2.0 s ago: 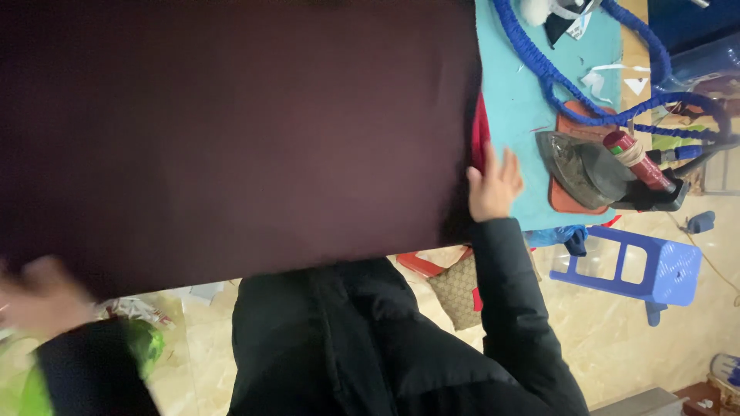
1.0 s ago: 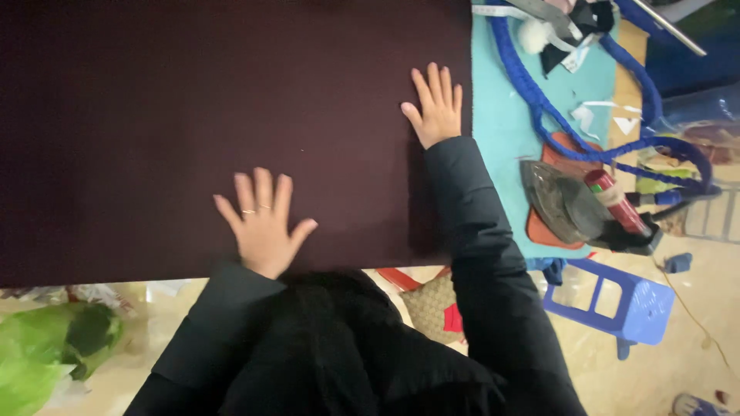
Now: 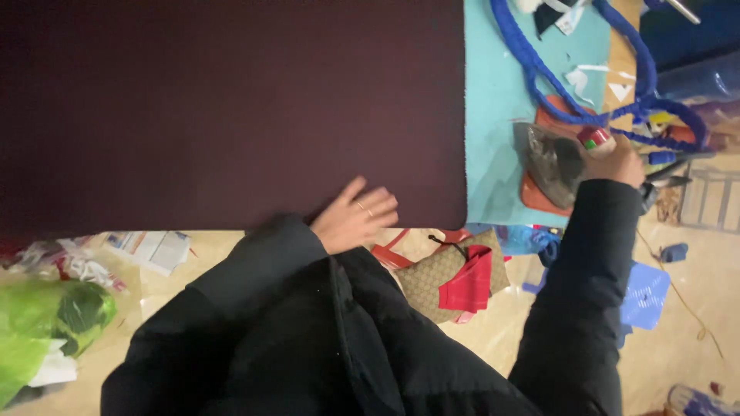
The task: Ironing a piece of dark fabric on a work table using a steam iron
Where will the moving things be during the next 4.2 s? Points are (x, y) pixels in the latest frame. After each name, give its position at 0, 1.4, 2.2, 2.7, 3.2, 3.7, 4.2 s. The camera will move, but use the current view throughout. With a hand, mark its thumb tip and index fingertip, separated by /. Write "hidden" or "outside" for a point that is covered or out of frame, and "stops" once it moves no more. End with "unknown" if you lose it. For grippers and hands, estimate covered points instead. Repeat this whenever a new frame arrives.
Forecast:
steam iron with red handle and blue hose: (580, 165) outside (408, 158) outside (406, 53) (343, 166) outside
left hand: (378, 235)/(392, 212) (266, 162)/(242, 123) (326, 169)/(311, 131) (323, 173)/(309, 134) (323, 175)/(308, 136) (82, 175)/(14, 162) (14, 94)/outside
right hand: (573, 145)/(609, 143) outside (387, 168)/(420, 150) outside (383, 37)/(424, 18) (327, 168)/(360, 145) outside

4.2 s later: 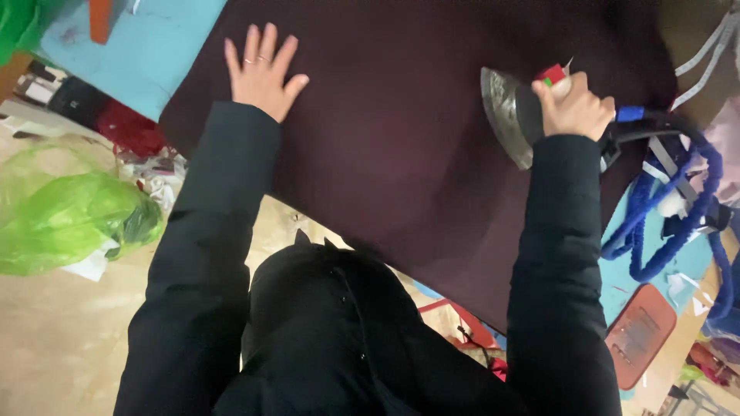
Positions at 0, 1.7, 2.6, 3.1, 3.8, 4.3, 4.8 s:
steam iron with red handle and blue hose: (541, 118) (534, 88) (550, 161) (513, 171) (453, 186) (462, 44) (391, 112)
left hand: (306, 76)/(290, 37) (376, 137)/(364, 100) (374, 127)/(363, 89) (373, 129)/(361, 90) (363, 136)/(350, 98) (253, 73)/(225, 35) (202, 77)/(201, 39)
right hand: (532, 81)/(570, 95) (527, 47)/(567, 50) (533, 135)/(567, 149) unknown

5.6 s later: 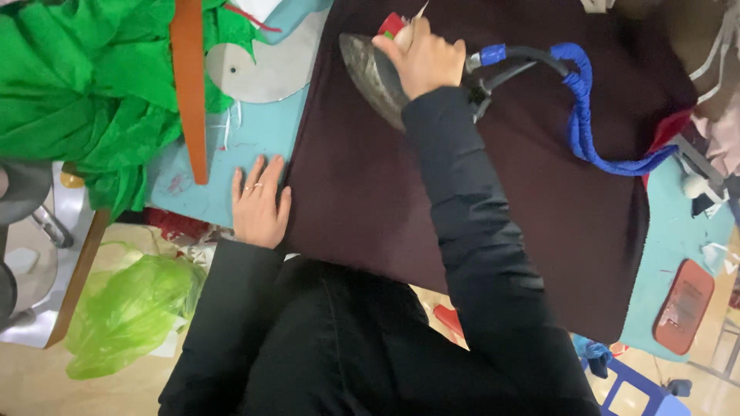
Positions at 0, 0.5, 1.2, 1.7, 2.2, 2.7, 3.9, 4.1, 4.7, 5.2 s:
steam iron with red handle and blue hose: (405, 75) (388, 180) (406, 84) (397, 124) (378, 212) (404, 146) (513, 87) (501, 122) (516, 220) (553, 106)
flat rounded white pattern piece: (264, 66) (289, 55) (232, 71) stops
left hand: (286, 186)/(282, 160) (291, 87)/(265, 39) (329, 190)/(307, 154) (311, 196)/(282, 161) (266, 192)/(262, 179) (338, 207)/(326, 183) (384, 204)/(382, 173) (401, 206)/(393, 176) (436, 224)/(433, 188) (439, 242)/(432, 210)
right hand: (373, 43)/(418, 36) (355, 174)/(394, 157) (374, 54)/(416, 49) (364, 113)/(401, 99) (339, 218)/(374, 191) (368, 127)/(406, 106) (505, 51)/(541, 44) (481, 94)/(516, 88) (488, 214)/(524, 215) (543, 68)/(575, 66)

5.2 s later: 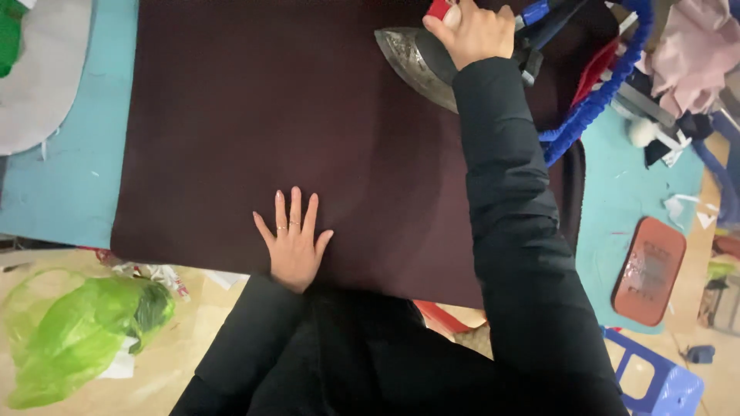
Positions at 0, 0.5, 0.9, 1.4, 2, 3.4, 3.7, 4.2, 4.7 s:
steam iron with red handle and blue hose: (449, 60) (430, 150) (422, 252) (447, 190) (454, 182) (533, 213) (534, 212) (532, 258) (614, 306)
left hand: (334, 228)/(315, 194) (335, 228)/(315, 197) (323, 255)/(303, 218) (322, 254)/(303, 220) (345, 252)/(315, 220) (412, 236)/(392, 205) (413, 235)/(391, 206) (412, 232)/(385, 202) (413, 236)/(384, 205)
right hand: (424, 17)/(463, 10) (395, 139)/(437, 123) (392, 256)/(432, 244) (427, 161)/(469, 166) (430, 152)/(472, 159) (519, 191)/(555, 199) (521, 191)/(555, 198) (527, 237)/(543, 251) (628, 285)/(617, 263)

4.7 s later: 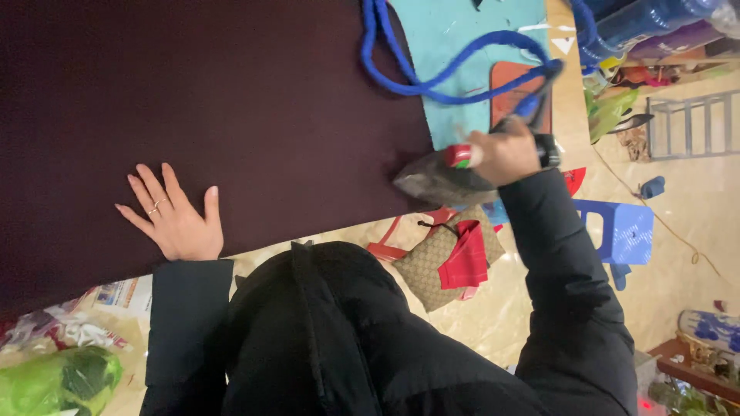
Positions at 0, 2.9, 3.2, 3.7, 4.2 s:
dark maroon fabric: (214, 127) (190, 160) (186, 143) (191, 148) (199, 147)
steam iron with red handle and blue hose: (472, 171) (532, 134) stops
left hand: (214, 185)/(164, 164) outside outside outside outside
right hand: (475, 143)/(455, 124) (499, 177)/(499, 146) (443, 177)/(452, 174) (431, 142)/(436, 144) (443, 208)/(449, 188)

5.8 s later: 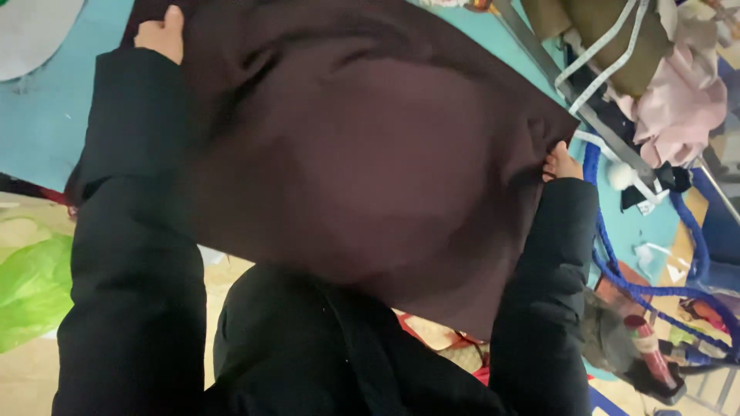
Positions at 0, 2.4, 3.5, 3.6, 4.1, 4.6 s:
dark maroon fabric: (353, 162) (346, 112) (324, 169) (327, 170) (333, 174) (306, 173)
left hand: (175, 8)/(175, 44) (34, 161)/(24, 153) (50, 174)/(62, 190) (69, 182)/(69, 193) (97, 183)/(97, 178) unknown
right hand: (559, 137)/(552, 152) (537, 240)/(550, 236) (539, 320)/(541, 321) (530, 316)/(535, 321) (519, 302)/(524, 304) (531, 333)/(536, 339)

